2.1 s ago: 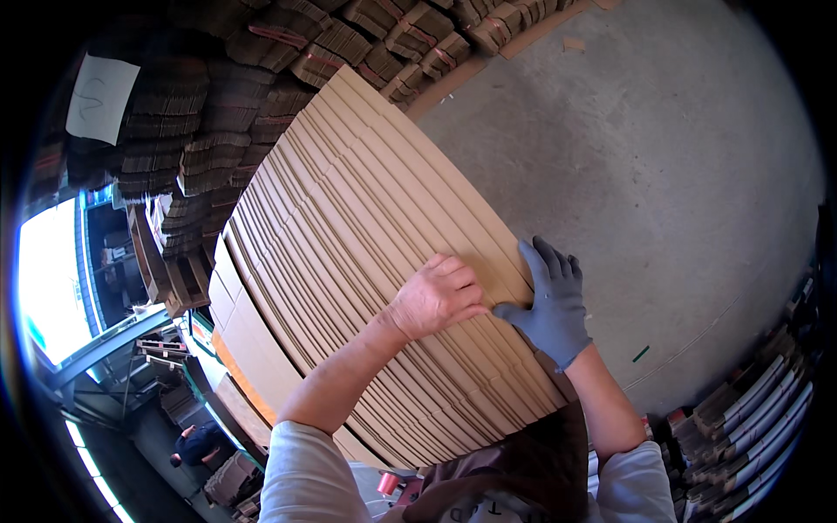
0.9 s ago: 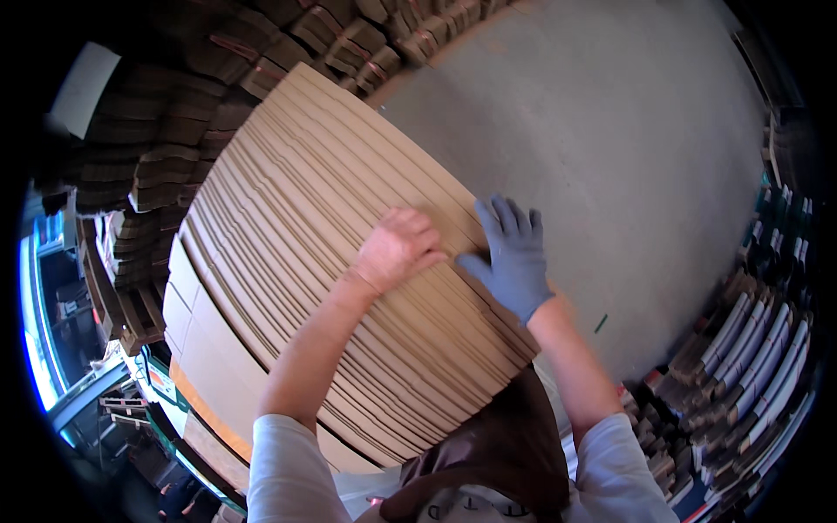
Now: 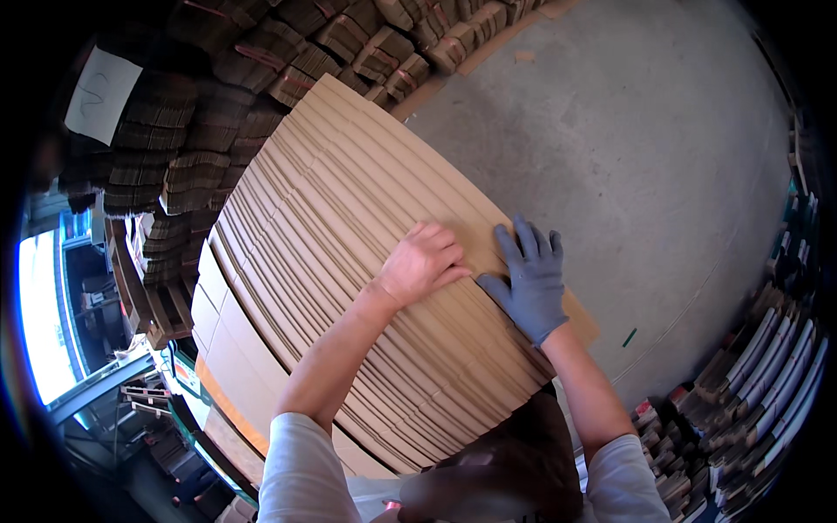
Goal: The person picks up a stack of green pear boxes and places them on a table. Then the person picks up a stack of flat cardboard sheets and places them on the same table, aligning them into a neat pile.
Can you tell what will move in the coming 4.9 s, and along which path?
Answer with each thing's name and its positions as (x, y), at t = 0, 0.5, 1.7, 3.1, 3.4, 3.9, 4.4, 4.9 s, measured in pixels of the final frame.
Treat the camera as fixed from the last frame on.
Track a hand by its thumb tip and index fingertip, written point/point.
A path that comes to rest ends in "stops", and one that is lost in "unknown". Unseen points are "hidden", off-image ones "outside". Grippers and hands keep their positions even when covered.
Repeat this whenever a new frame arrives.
left hand: (466, 277)/(453, 265) (463, 275)/(454, 266) (461, 274)/(453, 264) (455, 278)/(444, 263) (468, 272)/(458, 256) (472, 283)/(455, 260) (457, 294)/(437, 272) (457, 291)/(439, 271)
right hand: (483, 277)/(502, 228) (488, 272)/(503, 233) (484, 265)/(490, 234) (481, 277)/(494, 232) (499, 268)/(511, 224) (495, 273)/(507, 227) (488, 279)/(503, 234) (486, 276)/(499, 229)

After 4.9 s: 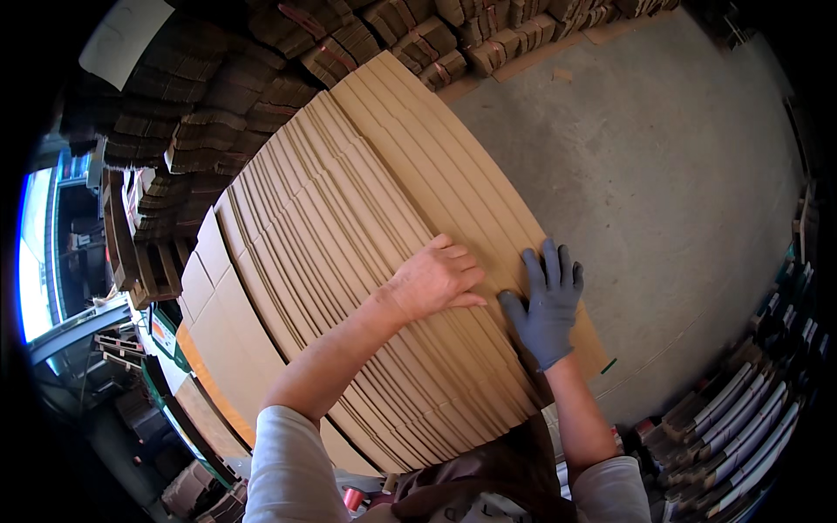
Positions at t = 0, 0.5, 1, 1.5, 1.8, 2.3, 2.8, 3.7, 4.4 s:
stack of flat brown cardboard sheets: (399, 254) (400, 250) (412, 268) (411, 272) (407, 272) (402, 256) (407, 262) (420, 262) (427, 261)
left hand: (480, 306)/(467, 284) (483, 295)/(474, 277) (435, 243)/(438, 234) (434, 264)/(437, 249) (443, 264)/(440, 246) (440, 270)/(431, 252) (432, 272)/(425, 254) (405, 225)/(411, 209) (408, 228)/(409, 214)
right hand: (506, 294)/(530, 252) (508, 289)/(533, 248) (507, 289)/(531, 250) (490, 297)/(508, 261) (488, 298)/(507, 259) (489, 300)/(507, 263) (487, 296)/(504, 260) (497, 338)/(504, 338) (498, 337)/(502, 341)

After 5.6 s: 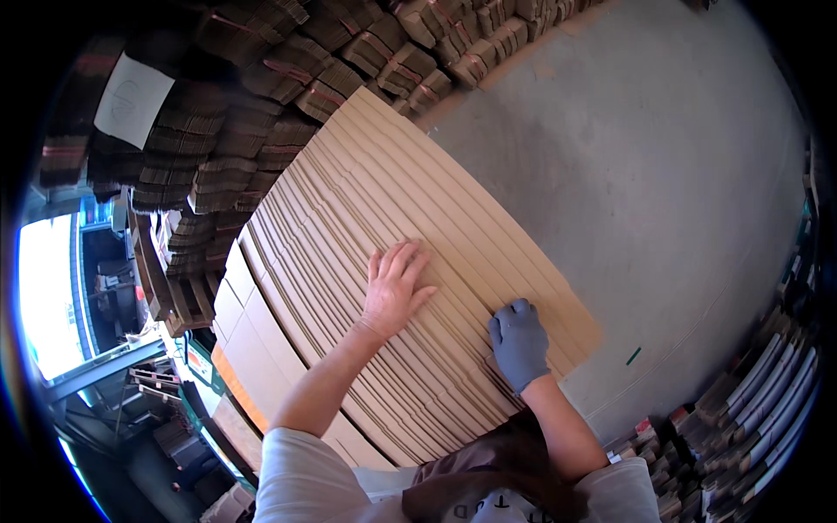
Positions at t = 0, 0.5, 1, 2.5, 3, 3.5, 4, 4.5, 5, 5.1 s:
stack of flat brown cardboard sheets: (405, 272) (417, 282) (422, 289) (425, 287) (409, 280) (415, 287) (405, 273) (399, 262) stops
left hand: (429, 288)/(426, 252) (432, 286)/(428, 249) (428, 284)/(426, 248) (427, 285)/(433, 246) (432, 288)/(438, 246) (428, 288)/(432, 248) (438, 308)/(440, 288) (445, 309)/(444, 292) stops
right hand: (492, 322)/(500, 322) (497, 317)/(504, 319) (518, 348)/(525, 347) (510, 345)/(519, 346) (511, 345)/(521, 344) (526, 325)/(542, 300) (501, 315)/(511, 283) (478, 311)/(492, 275) unknown

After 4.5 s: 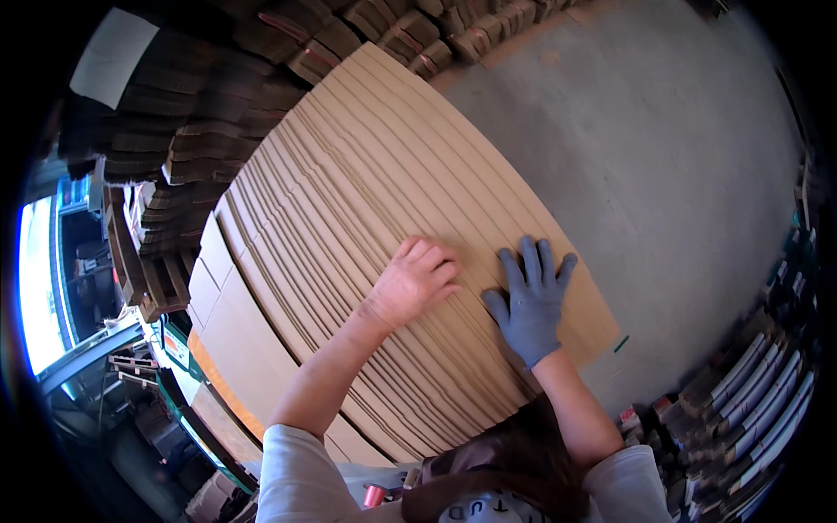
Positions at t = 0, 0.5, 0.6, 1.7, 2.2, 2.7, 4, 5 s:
stack of flat brown cardboard sheets: (403, 235) (401, 234) (400, 234) (404, 231) (407, 232) (408, 237) (400, 237) (415, 254)
left hand: (454, 290)/(455, 272) (459, 293)/(454, 273) (458, 294)/(454, 273) (457, 298)/(452, 275) (455, 298)/(450, 275) (456, 294)/(448, 273) (450, 292)/(440, 280) (443, 290)/(435, 278)

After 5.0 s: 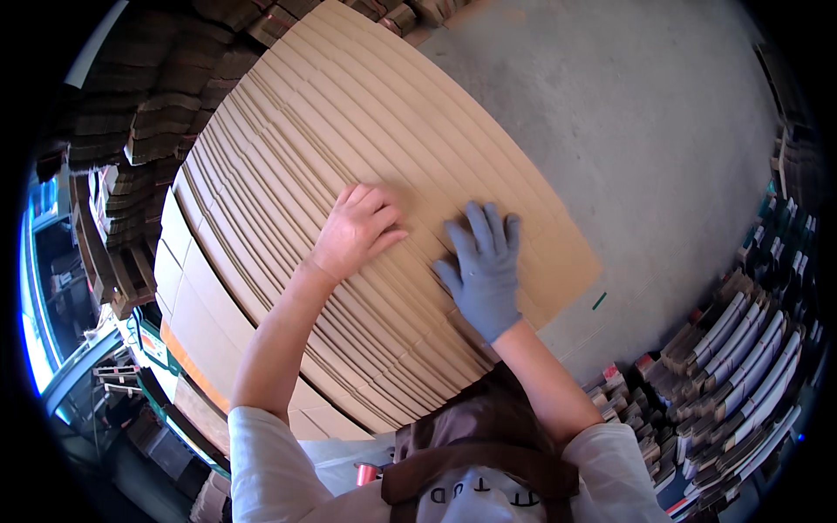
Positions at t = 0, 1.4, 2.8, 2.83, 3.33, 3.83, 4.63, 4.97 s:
stack of flat brown cardboard sheets: (373, 201) (358, 191) (374, 196) (372, 197) (359, 194) (361, 191) (366, 196) (368, 198)
right hand: (441, 265)/(451, 230) (437, 259)/(449, 214) (427, 260)/(439, 217) (425, 261)/(437, 218) (427, 259)/(439, 216) (435, 256)/(447, 211) stops

